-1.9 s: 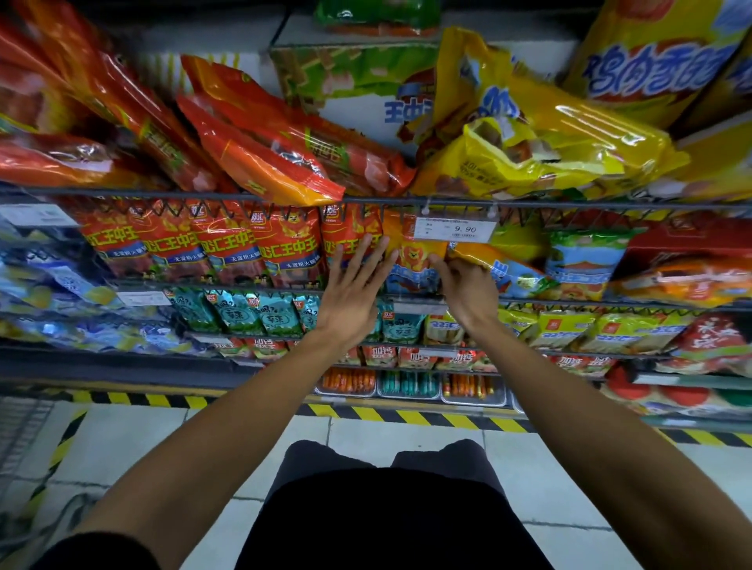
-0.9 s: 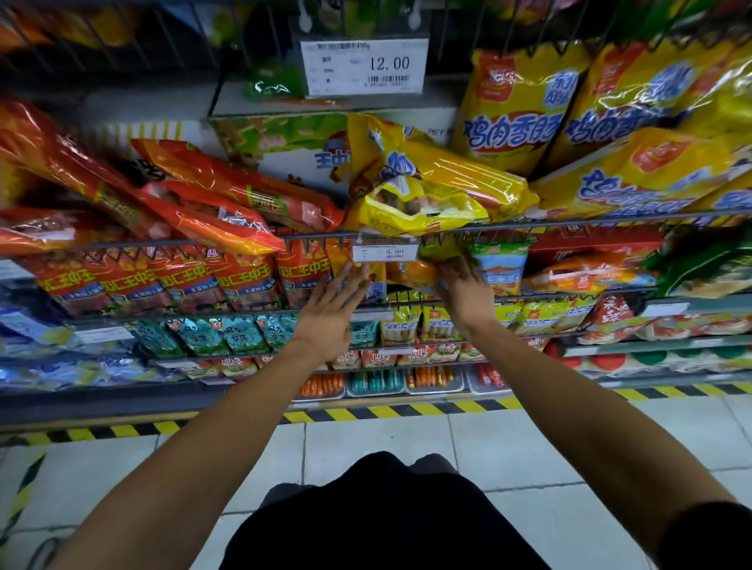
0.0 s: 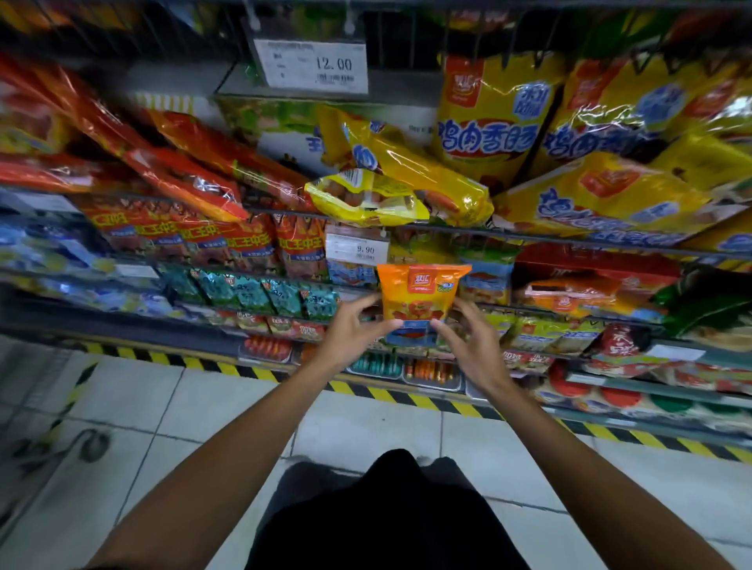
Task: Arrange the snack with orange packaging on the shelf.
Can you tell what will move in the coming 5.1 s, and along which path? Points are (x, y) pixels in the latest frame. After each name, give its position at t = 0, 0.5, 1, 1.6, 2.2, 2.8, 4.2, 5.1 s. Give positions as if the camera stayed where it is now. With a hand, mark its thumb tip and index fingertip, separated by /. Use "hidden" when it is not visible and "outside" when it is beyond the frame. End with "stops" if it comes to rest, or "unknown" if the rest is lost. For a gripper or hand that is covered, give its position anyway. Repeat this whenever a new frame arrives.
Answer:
orange and blue snack pack: (417, 300) (424, 299) (426, 264) (414, 258) (405, 258) stops
orange and blue snack pack: (486, 273) (486, 273) (486, 273) (486, 273) (486, 273) (486, 273) (466, 280) (448, 305)
left hand: (400, 320)/(397, 296) (393, 314)/(391, 293) (389, 303)/(391, 267) (356, 306)/(365, 271) (354, 308)/(363, 269) (365, 318)/(376, 285) (467, 293)/(446, 276) (412, 317)/(414, 315)
right hand: (433, 321)/(440, 297) (432, 317)/(438, 313) (437, 280)/(440, 273) (428, 270)/(431, 277) (417, 272)/(422, 278) (444, 305)/(456, 284) (496, 309)/(504, 278) (470, 322)/(467, 313)

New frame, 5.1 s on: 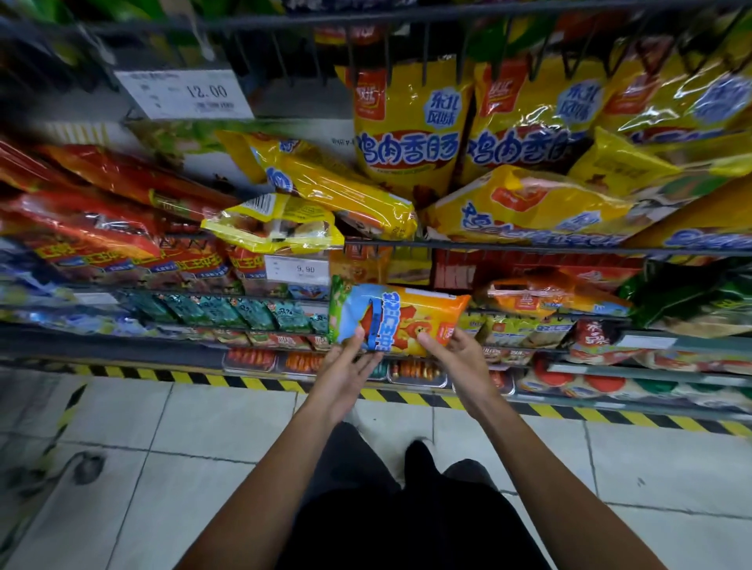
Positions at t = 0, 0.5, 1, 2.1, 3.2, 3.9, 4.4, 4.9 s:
orange and blue snack pack: (396, 320) (421, 321) (415, 317) (417, 271) stops
orange and blue snack pack: (531, 299) (531, 299) (531, 299) (531, 299) (531, 299) (531, 299) (513, 299) (494, 279)
left hand: (361, 334)/(369, 330) (381, 335)/(363, 295) (404, 339)/(398, 314) (373, 324)/(382, 286) (377, 327)/(391, 285) (489, 322)/(479, 277) (501, 316)/(489, 294) (477, 295)/(464, 261)
right hand: (417, 337)/(421, 324) (429, 324)/(442, 299) (427, 332)/(447, 291) (422, 286)/(435, 270) (428, 299)/(441, 279) (541, 334)/(560, 307) (528, 321)/(542, 291) (489, 296)/(494, 300)

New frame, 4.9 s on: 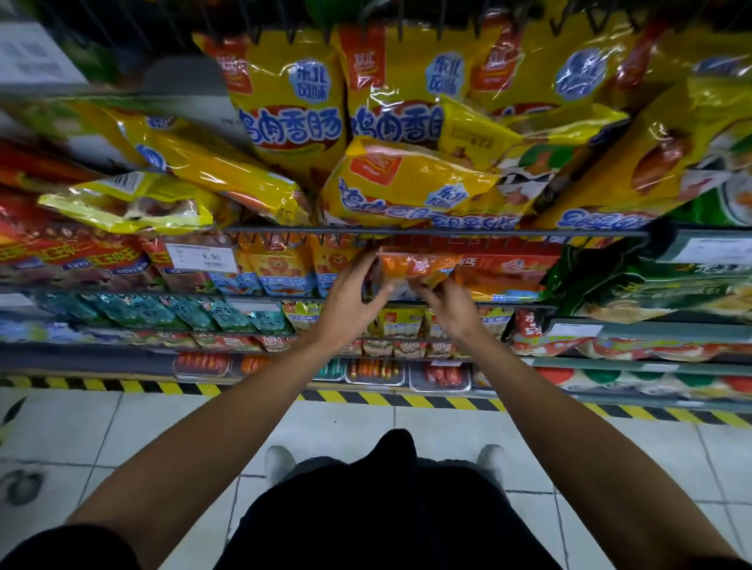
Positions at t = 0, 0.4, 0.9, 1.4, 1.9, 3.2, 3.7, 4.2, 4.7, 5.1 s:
orange and blue snack pack: (416, 268) (401, 265) stops
orange and blue snack pack: (499, 286) (499, 286) (499, 286) (499, 286) (481, 287) (506, 278) (471, 267) stops
left hand: (395, 283)/(384, 250) (354, 312)/(364, 269) (367, 317)/(388, 277) (380, 318)/(398, 271) (389, 327)/(401, 275) (463, 293)/(451, 264) (414, 308)/(425, 277) (407, 318)/(424, 270) (398, 319)/(418, 268) (398, 322)/(418, 272)
right hand: (414, 285)/(423, 291) (412, 277)/(420, 282) (414, 278)/(420, 274) (474, 317)/(478, 290) (496, 308)/(481, 278) (489, 297)/(494, 284) (473, 284)/(477, 279) (484, 272)/(481, 268) (477, 278)/(475, 271) (481, 281)/(476, 283)

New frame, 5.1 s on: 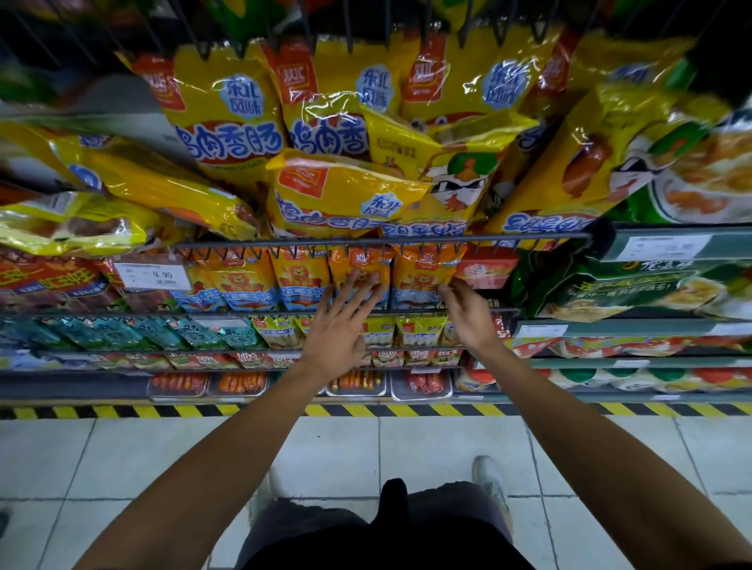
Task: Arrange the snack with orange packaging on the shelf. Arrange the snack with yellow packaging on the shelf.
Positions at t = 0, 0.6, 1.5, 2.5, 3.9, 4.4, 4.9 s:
orange and blue snack pack: (423, 275) (443, 279) stops
yellow chicken sausage bag: (587, 168) (587, 168) (584, 171) (597, 180) (551, 137) (674, 174) (674, 116)
left hand: (361, 332)/(377, 281) (415, 319)/(432, 283) (574, 228)/(546, 137) (584, 210)/(555, 167) (640, 199)/(571, 181) (661, 158)/(686, 89) (651, 138)/(613, 61)
right hand: (440, 287)/(437, 290) (539, 299)/(540, 270) (617, 213)/(675, 150) (642, 195)/(647, 161) (615, 267)/(546, 260) (711, 208)/(734, 114) (695, 163)/(689, 108)

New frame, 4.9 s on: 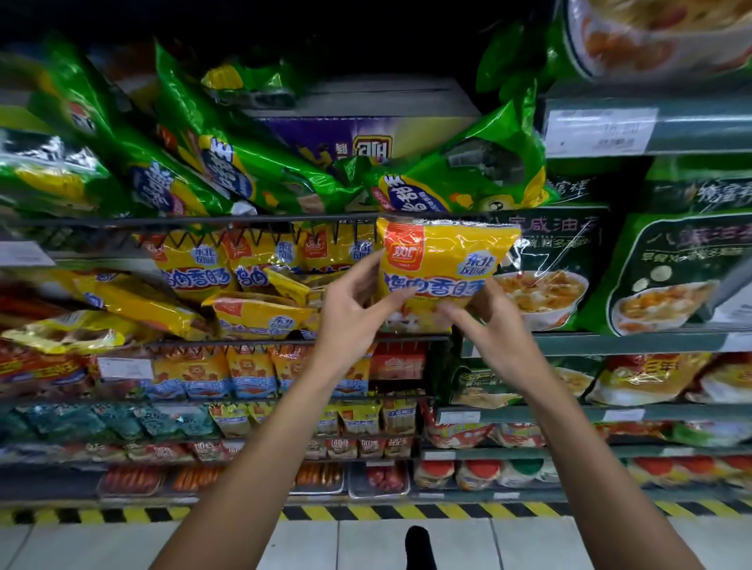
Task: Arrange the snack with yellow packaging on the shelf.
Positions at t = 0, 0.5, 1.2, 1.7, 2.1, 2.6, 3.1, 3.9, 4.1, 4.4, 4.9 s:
yellow chicken sausage bag: (437, 276) (433, 281) (420, 288) stops
yellow chicken sausage bag: (305, 290) (305, 290) (305, 290) (305, 290) (305, 290) (305, 290) (305, 290) (296, 292) (278, 292) (271, 293) (280, 289)
yellow chicken sausage bag: (259, 317) (259, 317) (259, 317) (259, 317) (259, 317) (259, 317) (259, 317) (259, 317) (234, 305) (231, 306) (226, 298)
left hand: (410, 292)/(393, 251) (412, 286)/(401, 244) (396, 302)/(380, 274) (391, 309)/(374, 272) (393, 308)/(372, 273) (397, 304)/(373, 278) (380, 341)/(375, 306) (298, 343)/(303, 308) (280, 334)/(280, 296) (280, 336)/(279, 297) (287, 330)/(274, 287)
right hand: (439, 304)/(446, 272) (440, 305)/(441, 296) (441, 304)/(435, 316) (440, 303)/(437, 317) (444, 303)/(442, 309) (431, 322)/(458, 286) (445, 340)/(458, 302) (330, 316)/(362, 278) (330, 310)/(359, 297) (335, 313)/(367, 306) (352, 318)/(362, 320)

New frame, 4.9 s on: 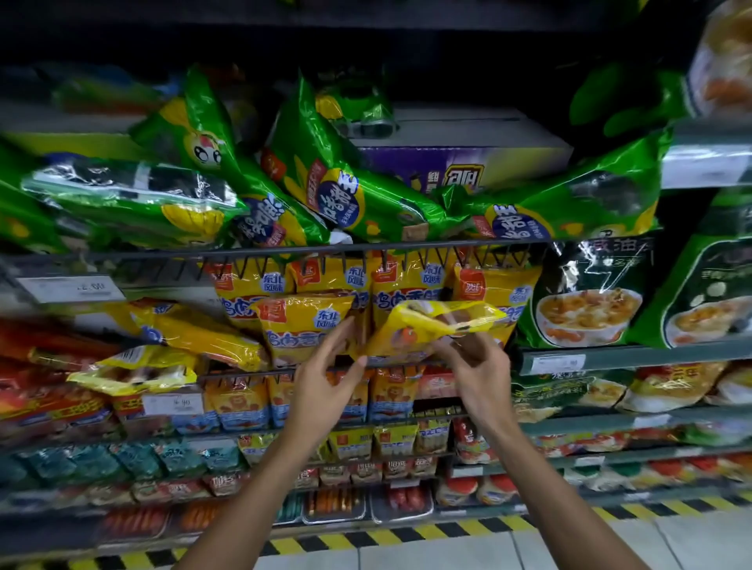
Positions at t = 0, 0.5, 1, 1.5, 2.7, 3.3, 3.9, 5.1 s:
yellow chicken sausage bag: (429, 326) (410, 325) (399, 345) (388, 347) (418, 328) (413, 317) (417, 318) (419, 312)
left hand: (366, 359)/(352, 315) (364, 366)/(357, 335) (352, 333)/(343, 316) (352, 326)/(347, 299) (394, 350)/(389, 310) (397, 341)/(394, 313) (388, 345)/(371, 320) (299, 389)/(268, 347)
right hand: (434, 344)/(444, 345) (437, 340)/(436, 329) (425, 371)/(418, 346) (407, 354)/(409, 318) (426, 346)/(431, 351) (432, 334)/(432, 331) (450, 338)/(453, 327) (348, 378)/(356, 335)

